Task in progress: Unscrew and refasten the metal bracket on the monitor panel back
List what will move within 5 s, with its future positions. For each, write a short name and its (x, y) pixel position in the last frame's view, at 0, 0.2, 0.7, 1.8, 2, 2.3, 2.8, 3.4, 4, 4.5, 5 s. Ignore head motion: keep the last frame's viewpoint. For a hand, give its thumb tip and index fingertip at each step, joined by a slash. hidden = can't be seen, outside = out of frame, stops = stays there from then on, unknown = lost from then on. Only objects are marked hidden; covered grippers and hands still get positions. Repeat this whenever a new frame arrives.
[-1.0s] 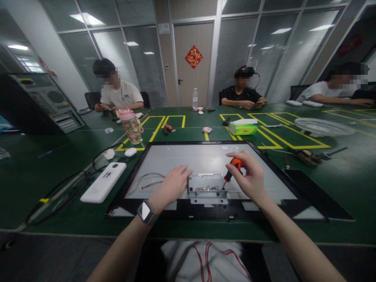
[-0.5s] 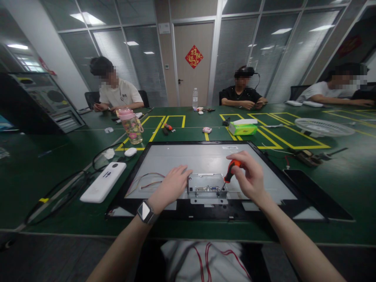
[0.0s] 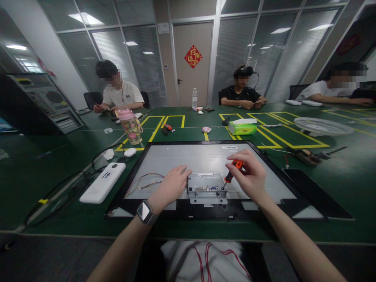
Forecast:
right hand: (228, 164)/(226, 160) (237, 161)/(226, 156) (228, 163)/(228, 162) (232, 164)/(227, 163) (234, 160)/(225, 157) (232, 163)/(225, 158) (233, 160)/(226, 154) (238, 160)/(227, 158) (233, 161)/(227, 154) (230, 162)/(226, 158) (229, 161)/(225, 156)

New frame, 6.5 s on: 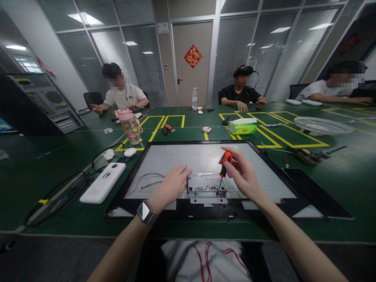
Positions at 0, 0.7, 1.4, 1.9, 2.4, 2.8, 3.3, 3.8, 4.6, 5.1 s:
orange and black screwdriver: (224, 168) (213, 171) (204, 175) (203, 171) (205, 172) (205, 172) (205, 173) (207, 175) (206, 173) (205, 176)
right hand: (226, 162)/(223, 149) (217, 165)/(218, 156) (208, 173)/(199, 163) (206, 166)/(198, 159) (209, 164)/(201, 156) (211, 161)/(202, 152) (207, 163)/(201, 156) (208, 165)/(202, 160) (207, 164)/(204, 159) (206, 169)/(203, 164)

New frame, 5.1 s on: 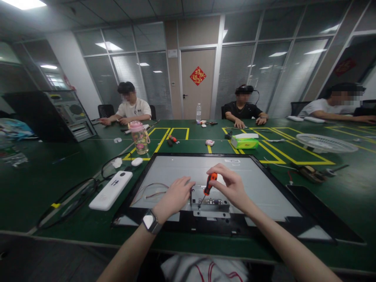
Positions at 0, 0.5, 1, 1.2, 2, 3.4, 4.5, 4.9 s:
right hand: (210, 180)/(206, 175) (213, 182)/(208, 182) (214, 181)/(208, 181) (214, 177)/(205, 175) (214, 176)/(206, 172) (211, 179)/(204, 171) (214, 177)/(206, 171) (213, 173)/(206, 167)

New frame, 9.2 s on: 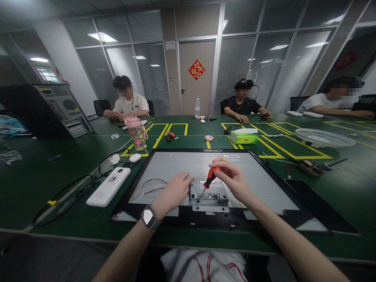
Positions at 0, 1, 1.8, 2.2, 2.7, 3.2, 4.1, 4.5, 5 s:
right hand: (214, 170)/(208, 167) (216, 168)/(207, 161) (215, 171)/(206, 161) (214, 170)/(206, 159) (213, 172)/(207, 163) (212, 174)/(206, 165) (215, 172)/(205, 161) (216, 171)/(206, 161) (213, 173)/(206, 166)

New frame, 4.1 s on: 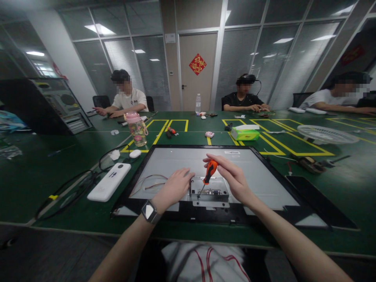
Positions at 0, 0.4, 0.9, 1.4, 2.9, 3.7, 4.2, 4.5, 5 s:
orange and black screwdriver: (208, 175) (209, 175) (208, 177) (210, 177) (210, 176) (228, 172) (228, 175) (227, 177) (224, 173)
right hand: (216, 167)/(207, 157) (217, 167)/(207, 157) (214, 169)/(207, 161) (217, 166)/(210, 165) (212, 169)/(208, 160) (227, 163)/(225, 159) (230, 164)/(224, 164) (227, 166)/(222, 169) (229, 156)/(220, 158)

